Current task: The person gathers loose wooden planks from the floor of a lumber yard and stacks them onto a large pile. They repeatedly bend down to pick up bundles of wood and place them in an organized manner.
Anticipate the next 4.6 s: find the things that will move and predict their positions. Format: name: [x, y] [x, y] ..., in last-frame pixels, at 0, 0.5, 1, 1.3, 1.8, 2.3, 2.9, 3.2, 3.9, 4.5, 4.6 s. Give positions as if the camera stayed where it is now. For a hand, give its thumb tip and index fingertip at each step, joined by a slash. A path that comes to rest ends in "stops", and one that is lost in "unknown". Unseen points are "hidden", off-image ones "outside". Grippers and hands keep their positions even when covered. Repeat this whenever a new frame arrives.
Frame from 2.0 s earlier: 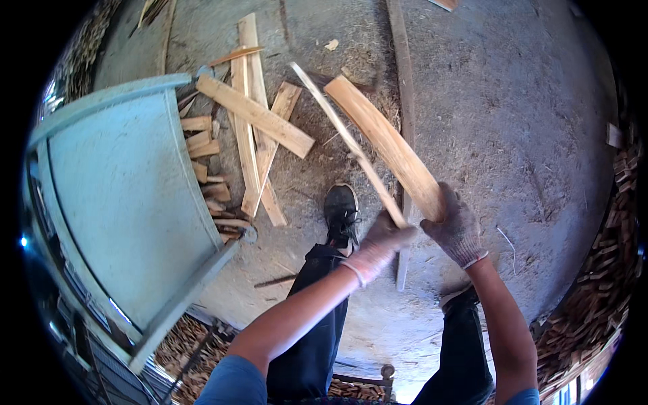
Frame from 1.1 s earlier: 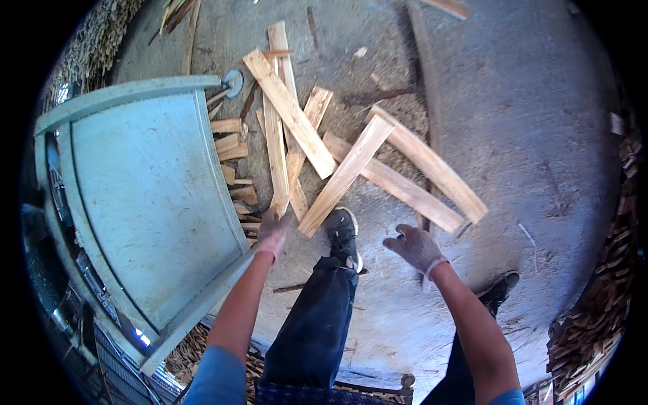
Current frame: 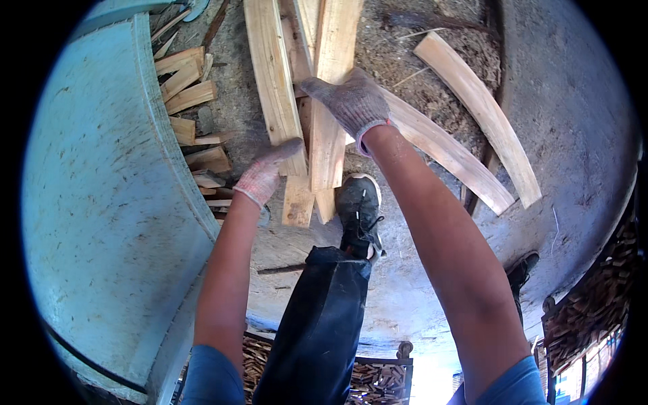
bundle of wooden planks: [309, 96] [434, 148] [486, 131] [473, 134] [473, 146] [517, 214] [565, 330] [562, 326] hidden [591, 346] [591, 345]
narrow yellowish plank: [319, 152] [319, 152] [319, 152] [280, 124] [512, 169] hidden hidden hidden hidden hidden hidden
left hand: [301, 144]/[300, 139] [447, 235]/[424, 220] [401, 200]/[370, 183] [288, 172]/[273, 167] [452, 212]/[426, 192] [453, 206]/[447, 189] [536, 328]/[524, 319] [526, 332]/[513, 314] [565, 400]/[574, 384] [558, 356]/[566, 334] [544, 356]/[544, 336]
right hand: [305, 90]/[338, 89] [449, 181]/[437, 150] [502, 185]/[519, 157] [481, 159]/[507, 122] [498, 163]/[497, 153] [506, 220]/[479, 205] [547, 319]/[527, 318] [536, 314]/[516, 310] [563, 391]/[566, 382] [568, 343]/[575, 348] [566, 343]/[577, 343]

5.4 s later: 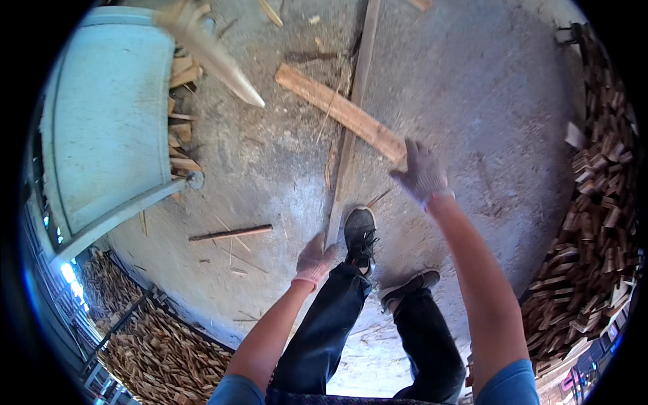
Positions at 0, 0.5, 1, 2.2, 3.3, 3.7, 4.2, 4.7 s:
long gray wooden batten: [350, 132] [340, 142] [329, 125] [320, 129] stops
reddish wooden plank: [342, 110] [329, 114] [368, 110] [337, 125] stops
left hand: [335, 246]/[318, 233] [350, 194]/[330, 182] [323, 187]/[310, 180] [319, 293]/[303, 275] [323, 375]/[316, 367] [295, 377]/[291, 370] [270, 380]/[276, 373] [221, 368]/[225, 361]
right hand: [394, 173]/[409, 141] [371, 176]/[386, 161] [363, 177]/[386, 174] [382, 220]/[394, 210] [441, 299]/[452, 281] [235, 340]/[248, 319] [186, 293]/[191, 283] [235, 310]/[256, 304]

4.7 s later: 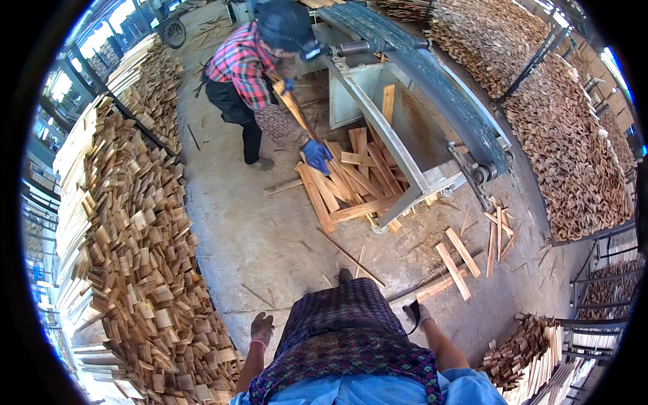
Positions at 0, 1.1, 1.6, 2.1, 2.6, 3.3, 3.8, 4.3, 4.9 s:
large bundle of wooden planks: [344, 184] [344, 184] [344, 184] [344, 184] [344, 184] [344, 184] [344, 184] [325, 183] [331, 192]
left hand: [271, 320]/[265, 315] [262, 325]/[258, 326] [243, 265]/[240, 265] [277, 229]/[274, 235] [306, 233]/[304, 233] [316, 201]/[307, 207] [310, 194]/[305, 203] [319, 195]/[307, 200] [315, 189]/[317, 195]
right hand: [399, 308]/[402, 312] [386, 282]/[388, 287] [354, 245]/[361, 252] [361, 224]/[364, 232] [363, 216]/[367, 224] [375, 181]/[388, 172] [366, 191]/[379, 192] [341, 192]/[354, 182] [357, 190]/[366, 193]

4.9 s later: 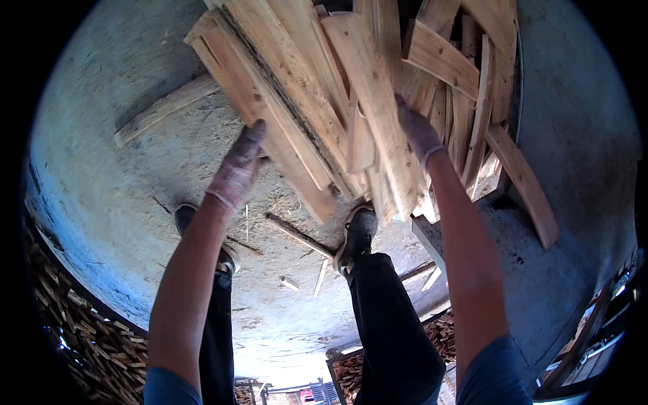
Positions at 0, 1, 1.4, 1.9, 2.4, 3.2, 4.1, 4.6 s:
large bundle of wooden planks: [309, 106] [235, 139] [236, 132] [226, 132] [235, 139] [228, 167] hidden hidden
left hand: [259, 125]/[265, 113] [210, 155]/[199, 140] [206, 158]/[189, 158] [150, 145]/[160, 138] [180, 163]/[187, 155] [195, 196]/[213, 171] unknown
right hand: [384, 112]/[395, 108] [301, 85]/[323, 76] [304, 167]/[327, 135] [281, 139]/[312, 102] [265, 77]/[285, 85] [227, 142]/[253, 123] unknown

